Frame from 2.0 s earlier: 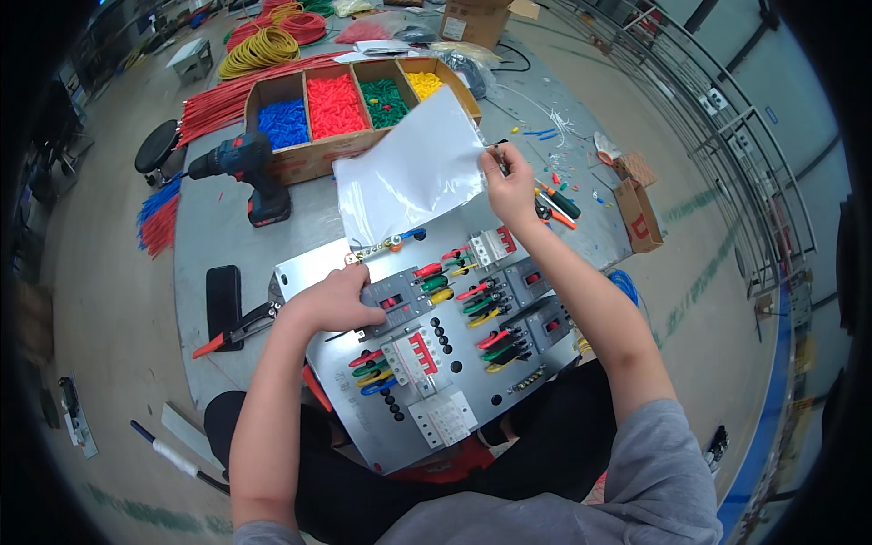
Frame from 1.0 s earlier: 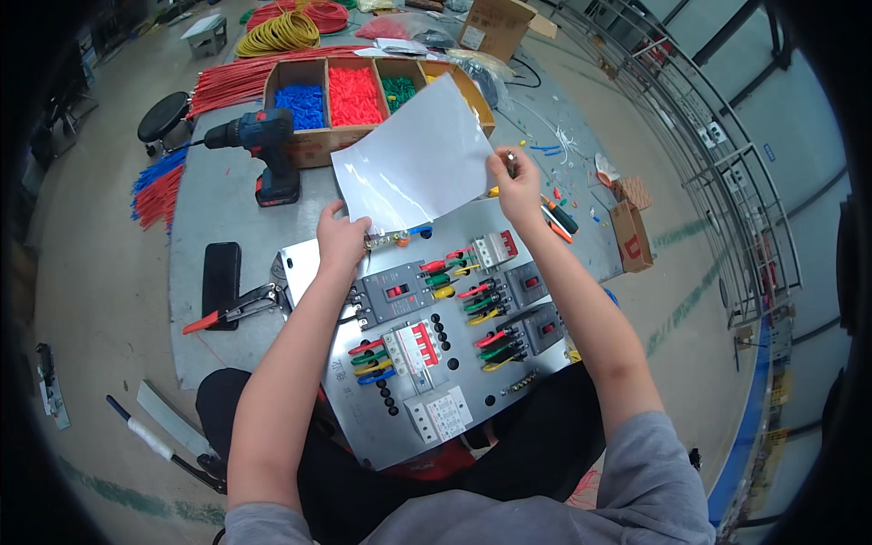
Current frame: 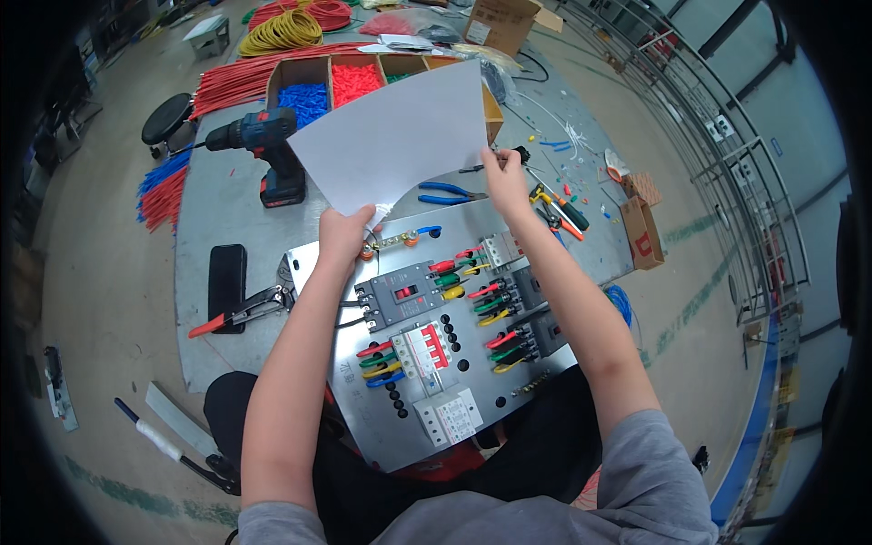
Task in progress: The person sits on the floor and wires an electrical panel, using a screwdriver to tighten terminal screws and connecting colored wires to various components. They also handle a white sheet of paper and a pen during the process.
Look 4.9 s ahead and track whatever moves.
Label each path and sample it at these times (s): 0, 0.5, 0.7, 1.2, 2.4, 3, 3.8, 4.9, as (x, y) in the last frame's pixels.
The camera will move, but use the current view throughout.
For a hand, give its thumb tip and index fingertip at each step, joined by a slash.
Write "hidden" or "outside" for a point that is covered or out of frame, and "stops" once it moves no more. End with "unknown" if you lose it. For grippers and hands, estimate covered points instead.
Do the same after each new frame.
white laminated sheet: (394, 139) (355, 150) (357, 160) (366, 164) stops
small open-end wrench: (501, 161) (429, 216) (426, 221) (429, 220) hidden hidden hidden (422, 231)
left hand: (373, 208)/(371, 207) (350, 209)/(352, 213) (330, 218)/(334, 229) (262, 244)/(267, 256) (114, 378)/(128, 378) (305, 424)/(320, 423) (183, 429)/(193, 419) (397, 326)/(378, 275)
right hand: (489, 152)/(492, 157) (430, 212)/(435, 217) (426, 219)/(430, 219) (424, 216)/(427, 214) (430, 221)/(429, 212) (443, 204)/(444, 201) (428, 226)/(426, 214) (423, 233)/(433, 231)

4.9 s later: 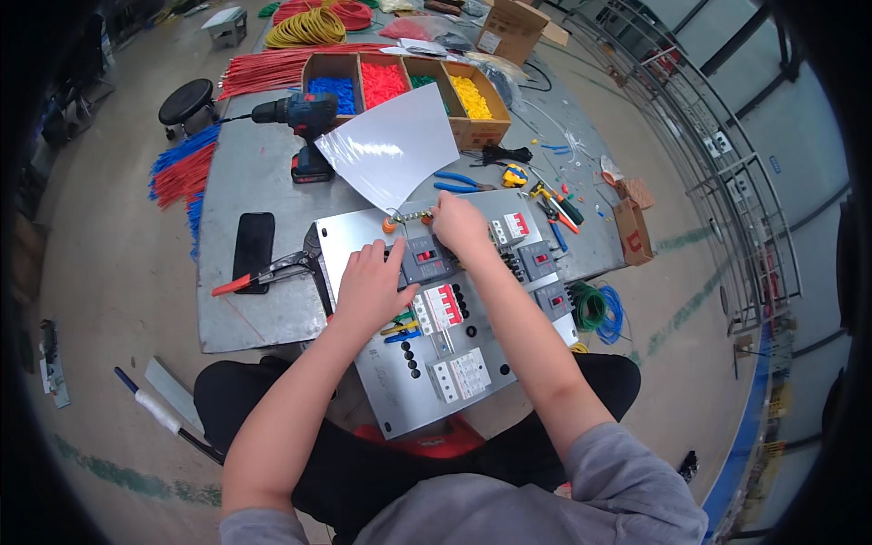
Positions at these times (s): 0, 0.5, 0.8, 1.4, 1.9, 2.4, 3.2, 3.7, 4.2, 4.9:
small open-end wrench: (435, 211) (459, 202) (441, 206) (444, 206) (441, 211) (439, 215) (444, 224) (452, 201) (442, 202) (439, 208)
left hand: (411, 289)/(397, 242) (412, 288)/(404, 240) (413, 287)/(417, 238) (415, 291)/(421, 243) (430, 285)/(416, 249) (432, 284)/(417, 249) (434, 278)/(420, 239) stops
right hand: (435, 212)/(443, 212) (463, 201)/(459, 203) (443, 202)/(443, 203) (435, 209)/(457, 205) (435, 210)/(455, 218) (440, 211)/(454, 220) (447, 228)/(460, 222) (453, 202)/(455, 204) (443, 200)/(448, 197) (442, 209)/(440, 205)

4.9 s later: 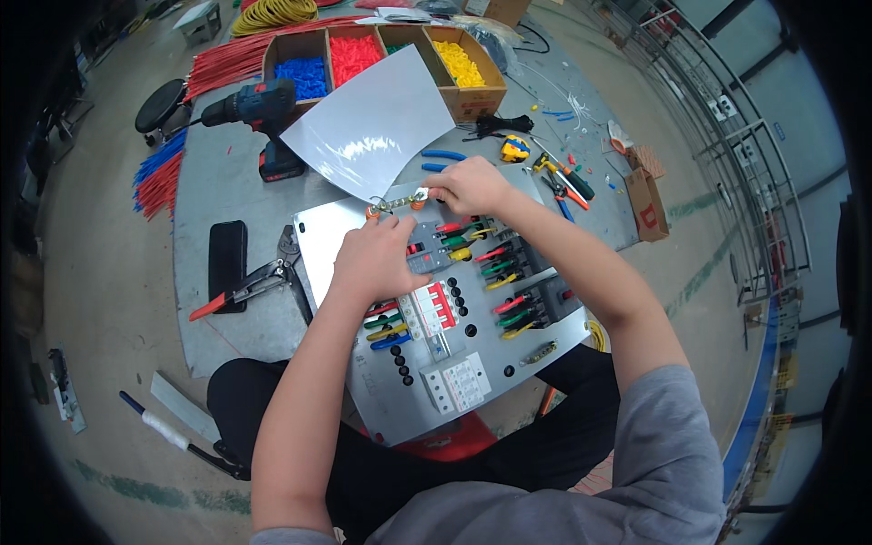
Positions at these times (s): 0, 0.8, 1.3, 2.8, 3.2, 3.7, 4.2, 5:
small open-end wrench: (429, 192) (429, 195) (430, 195) (574, 227) (601, 227) (572, 228) (578, 220) (586, 231)
left hand: (423, 280)/(405, 231) (425, 279)/(405, 229) (424, 281)/(405, 229) (428, 243)/(400, 229) (405, 292)/(374, 303) (367, 348)/(342, 350) (379, 349)/(348, 354) (220, 339)/(217, 354)
right hand: (432, 194)/(430, 189) (432, 196)/(431, 192) (432, 197)/(438, 186) (578, 234)/(576, 230) (603, 235)/(599, 234) (579, 235)/(577, 235) (572, 218)/(579, 207) (595, 210)/(591, 200)

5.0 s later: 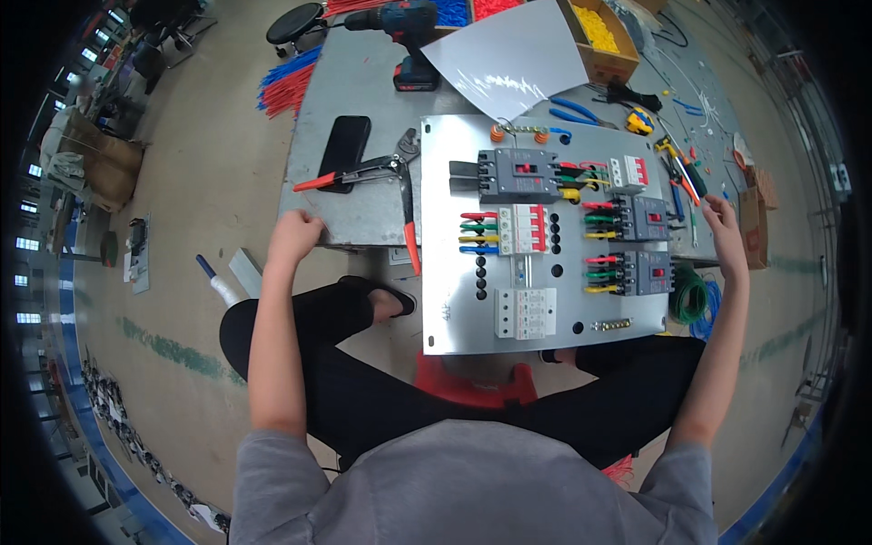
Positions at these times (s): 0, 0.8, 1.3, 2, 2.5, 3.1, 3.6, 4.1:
thin copper wire: hidden hidden hidden hidden (533, 276) (598, 217) (591, 227) (530, 235)
white four-pole DIN rail module: (526, 313) (526, 313) (526, 313) (526, 313) (526, 313) (524, 315) (526, 282) (531, 278)
left hand: (319, 216)/(311, 230) (321, 230)/(334, 246) (412, 344)/(406, 342) (429, 408)/(412, 408) (496, 305)/(470, 317) (496, 348)/(484, 307) (498, 315)/(473, 303) (462, 267)/(461, 262)
right hand: (707, 207)/(706, 198) (707, 216)/(704, 205) (691, 223)/(686, 212) (674, 223)/(671, 228) (594, 223)/(567, 225) (604, 190)/(589, 218) (598, 200)/(580, 221) (590, 202)/(570, 215)

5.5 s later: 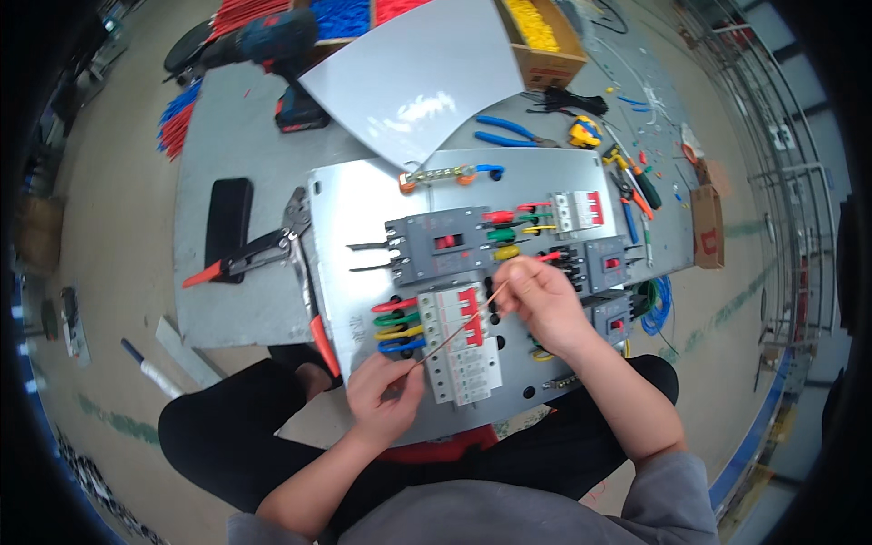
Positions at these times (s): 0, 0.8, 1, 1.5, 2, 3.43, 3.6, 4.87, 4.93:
thin copper wire: (463, 324) (451, 338) (452, 343) (442, 335) (480, 327) (491, 301) (486, 304) (472, 449) (474, 448)
left hand: (418, 368)/(412, 365) (397, 380)/(389, 377) (401, 385)/(391, 380) (408, 376)/(394, 382) (442, 374)/(454, 354) (469, 316)/(442, 328) (464, 318)/(434, 329) (477, 480)/(510, 439) (476, 480)/(504, 438)
right hand: (510, 272)/(494, 283) (470, 321)/(461, 325) (472, 326)/(464, 329) (474, 314)/(467, 308) (522, 301)/(511, 293) (518, 297)/(524, 282) (520, 296)/(524, 282) (478, 420)/(472, 434) (479, 418)/(473, 432)

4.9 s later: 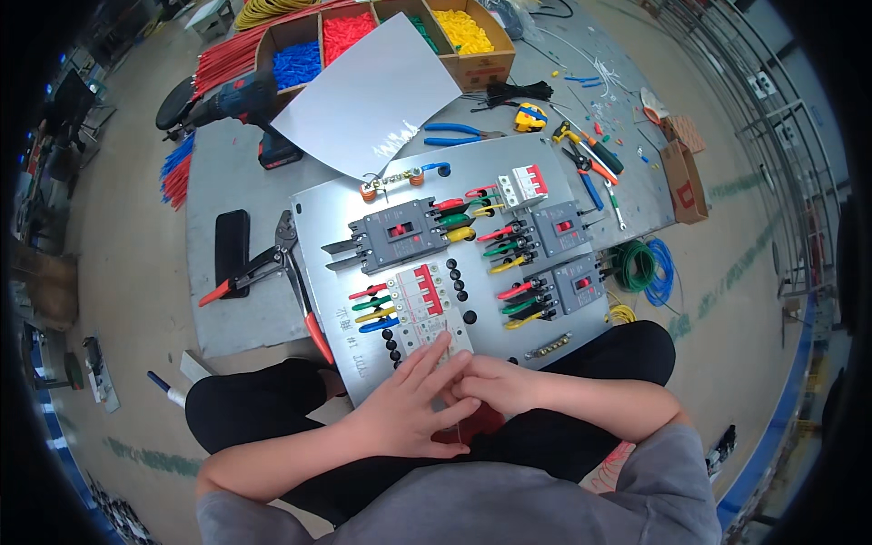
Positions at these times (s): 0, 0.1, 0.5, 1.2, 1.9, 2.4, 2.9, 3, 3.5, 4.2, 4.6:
thin copper wire: (455, 417) (457, 416) (458, 416) (455, 424) (453, 430) (454, 436) (445, 399) (443, 398) (384, 289) (286, 170) (249, 130)
left hand: (465, 449)/(485, 402) (464, 449)/(481, 403) (456, 446)/(474, 403) (462, 452)/(487, 394) (460, 451)/(490, 403) (461, 456)/(488, 402) (443, 421)/(449, 376) (441, 416)/(443, 378) (379, 303)/(381, 306) (292, 214)/(311, 199) (256, 183)/(273, 163)
right hand: (455, 388)/(454, 403) (457, 386)/(455, 401) (451, 388)/(449, 400) (451, 423)/(448, 433) (459, 422)/(457, 428) (452, 422)/(462, 427) (450, 417)/(462, 426) (453, 410)/(464, 422) (618, 223)/(606, 231) (581, 171)/(583, 171) (449, 141)/(451, 119)

